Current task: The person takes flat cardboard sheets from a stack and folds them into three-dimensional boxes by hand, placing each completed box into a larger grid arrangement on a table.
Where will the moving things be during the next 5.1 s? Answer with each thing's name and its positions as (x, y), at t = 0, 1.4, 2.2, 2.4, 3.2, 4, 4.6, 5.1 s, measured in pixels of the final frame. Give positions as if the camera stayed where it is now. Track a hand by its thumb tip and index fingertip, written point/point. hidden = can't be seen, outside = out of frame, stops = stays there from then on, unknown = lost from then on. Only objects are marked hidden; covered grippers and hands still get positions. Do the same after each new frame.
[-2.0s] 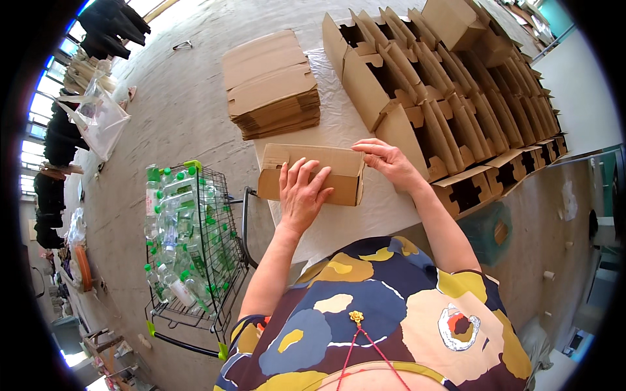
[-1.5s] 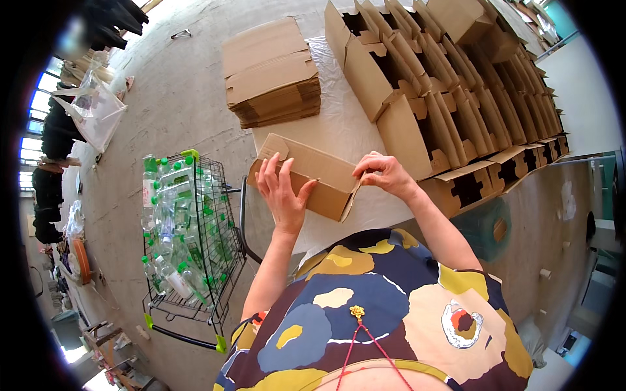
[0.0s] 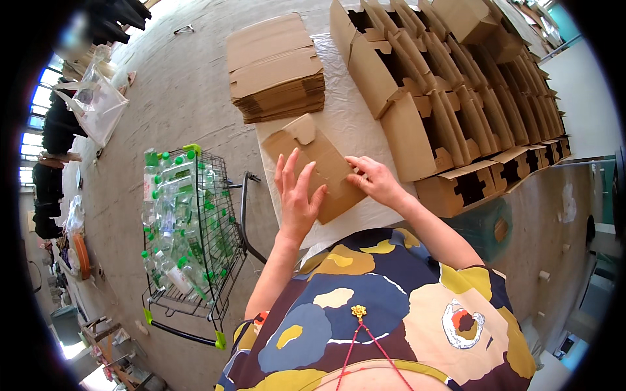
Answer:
brown cardboard box: (313, 169) (319, 160) (323, 158) (322, 159) (322, 156) (326, 158) (325, 161) (325, 164)
left hand: (324, 186)/(314, 163) (306, 191)/(303, 177) (316, 208)/(311, 201) (315, 207)/(310, 200) (304, 200)/(300, 196) (318, 189)/(316, 167) (306, 191)/(301, 174) (312, 122)/(303, 99)
right hand: (346, 178)/(346, 159) (321, 195)/(314, 173) (314, 200)/(303, 193) (313, 202)/(303, 196) (324, 199)/(324, 195) (323, 203)/(314, 193) (320, 184)/(313, 158) (342, 221)/(348, 209)

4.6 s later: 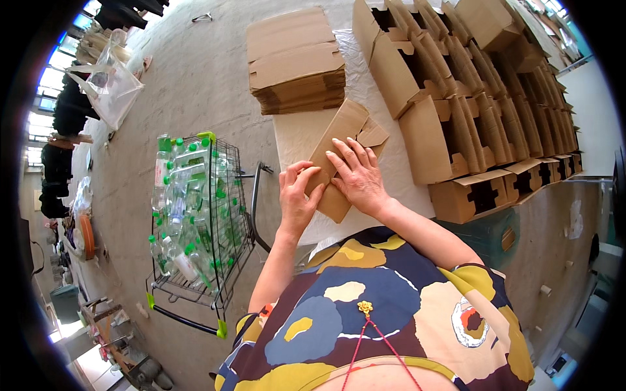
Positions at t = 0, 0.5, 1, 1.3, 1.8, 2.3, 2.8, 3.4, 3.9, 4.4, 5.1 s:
brown cardboard box: (342, 158) (342, 162) (323, 165) (316, 162) (340, 166) (338, 164) (342, 166) (344, 165) (345, 163) (342, 151) (342, 153)
left hand: (322, 187)/(318, 170) (331, 118)/(325, 94) (321, 105)/(319, 102) (269, 123)/(272, 123) (288, 159)/(277, 142) (305, 157)/(291, 136) (320, 144)/(299, 121) (316, 154)/(305, 130) (286, 157)/(295, 159) (262, 163)/(278, 147) (294, 137)/(290, 125)
right hand: (336, 181)/(331, 155) (355, 219)/(361, 208) (346, 209)/(344, 196) (363, 181)/(359, 173) (380, 136)/(387, 118) (360, 161)/(370, 129) (364, 141)/(372, 115) (367, 150)/(371, 126) (398, 143)/(389, 152) (415, 138)/(399, 143) (382, 142)/(383, 125)

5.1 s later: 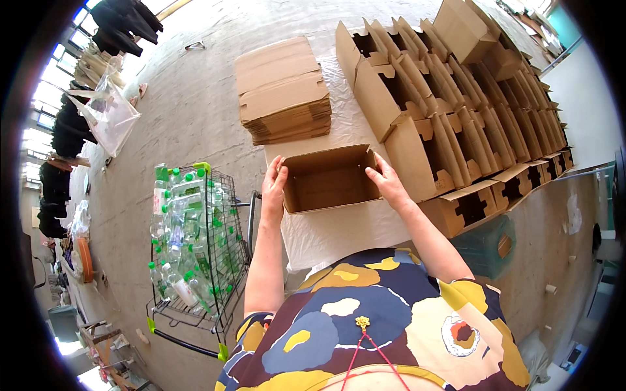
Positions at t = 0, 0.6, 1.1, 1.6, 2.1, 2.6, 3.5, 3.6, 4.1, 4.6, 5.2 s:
left hand: (284, 167)/(279, 155) (343, 206)/(340, 192) (346, 200)/(335, 203) (337, 190)/(334, 182) (348, 210)/(360, 189) (324, 210)/(336, 199) (342, 205)/(339, 203) (339, 204)/(336, 193) (353, 219)/(346, 192) (349, 214)/(349, 211) (320, 213)/(318, 194)
right hand: (367, 167)/(367, 150) (368, 170)/(365, 160) (370, 166)/(369, 162) (369, 167)/(367, 164) (364, 169)/(365, 142) (371, 180)/(374, 181) (364, 184)/(366, 184) (364, 184)/(366, 184) (363, 187)/(364, 186) (364, 185)/(366, 186) (365, 188)/(363, 165)

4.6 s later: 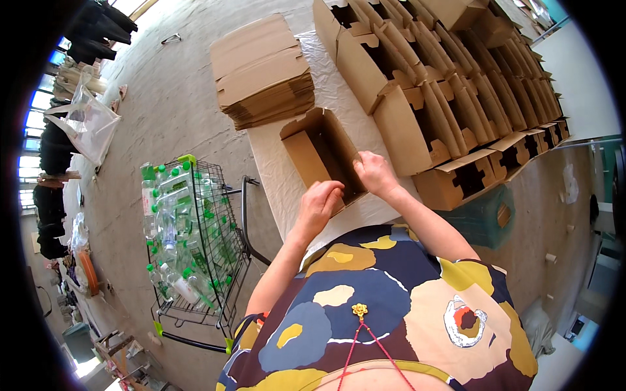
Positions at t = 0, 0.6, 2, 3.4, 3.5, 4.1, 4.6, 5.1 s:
brown cardboard box: (324, 160) (322, 164) (344, 185) (335, 179) stops
left hand: (341, 193)/(341, 189) (310, 194)/(306, 174) (282, 173)/(274, 159) (282, 182)/(280, 164) (284, 180)/(280, 163) (297, 180)/(283, 163) (309, 179)/(280, 159) (305, 180)/(288, 164)
right hand: (354, 160)/(358, 161) (356, 164)/(352, 140) (349, 144)/(343, 133) (367, 157)/(367, 144) (363, 159)/(367, 143) (366, 157)/(370, 148) (365, 158)/(364, 147) (361, 155)/(361, 137)

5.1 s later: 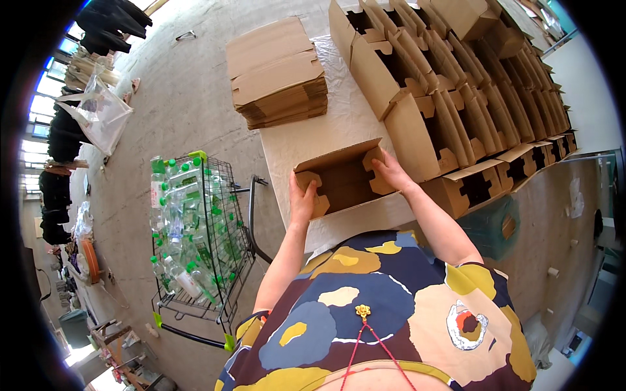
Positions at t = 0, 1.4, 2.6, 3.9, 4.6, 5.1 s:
brown cardboard box: (343, 179) (339, 185) (341, 184) (337, 188) (334, 194) (353, 142)
left hand: (315, 182)/(298, 166) (307, 188)/(310, 161) (341, 210)/(335, 182) (317, 184)/(304, 163) (283, 190)/(286, 184) (236, 151)/(249, 127)
right hand: (370, 160)/(371, 143) (367, 171)/(369, 151) (360, 166)/(362, 157) (353, 174)/(356, 154) (359, 179)/(369, 158) (405, 166)/(415, 107)

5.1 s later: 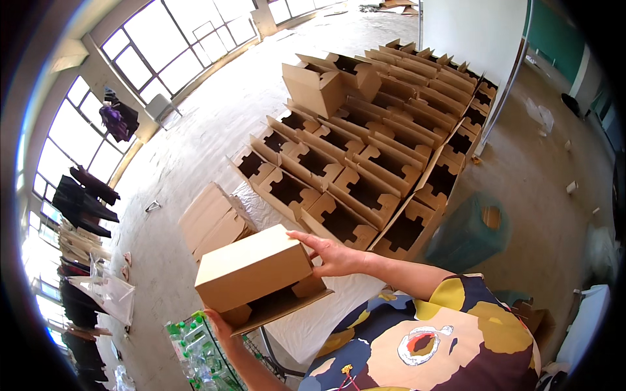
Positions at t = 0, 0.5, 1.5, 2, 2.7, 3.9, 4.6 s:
brown cardboard box: (262, 279) (369, 171) (403, 98) (399, 96) (387, 104) stops
flat cardboard sheet: (212, 221) (212, 221) (212, 221) (212, 221) (212, 221) (215, 242) (215, 277)
left hand: (202, 310)/(209, 290) (285, 189)/(277, 157) (296, 273)/(283, 264) (299, 286)/(289, 275) (231, 293)/(230, 288) (236, 282)/(221, 278) (249, 320)/(236, 301)
right hand: (311, 272)/(288, 230) (409, 150)/(408, 136) (433, 91)/(430, 86) (434, 95)/(433, 85) (357, 218)/(349, 215) (344, 287)/(340, 286) (314, 296)/(310, 295)

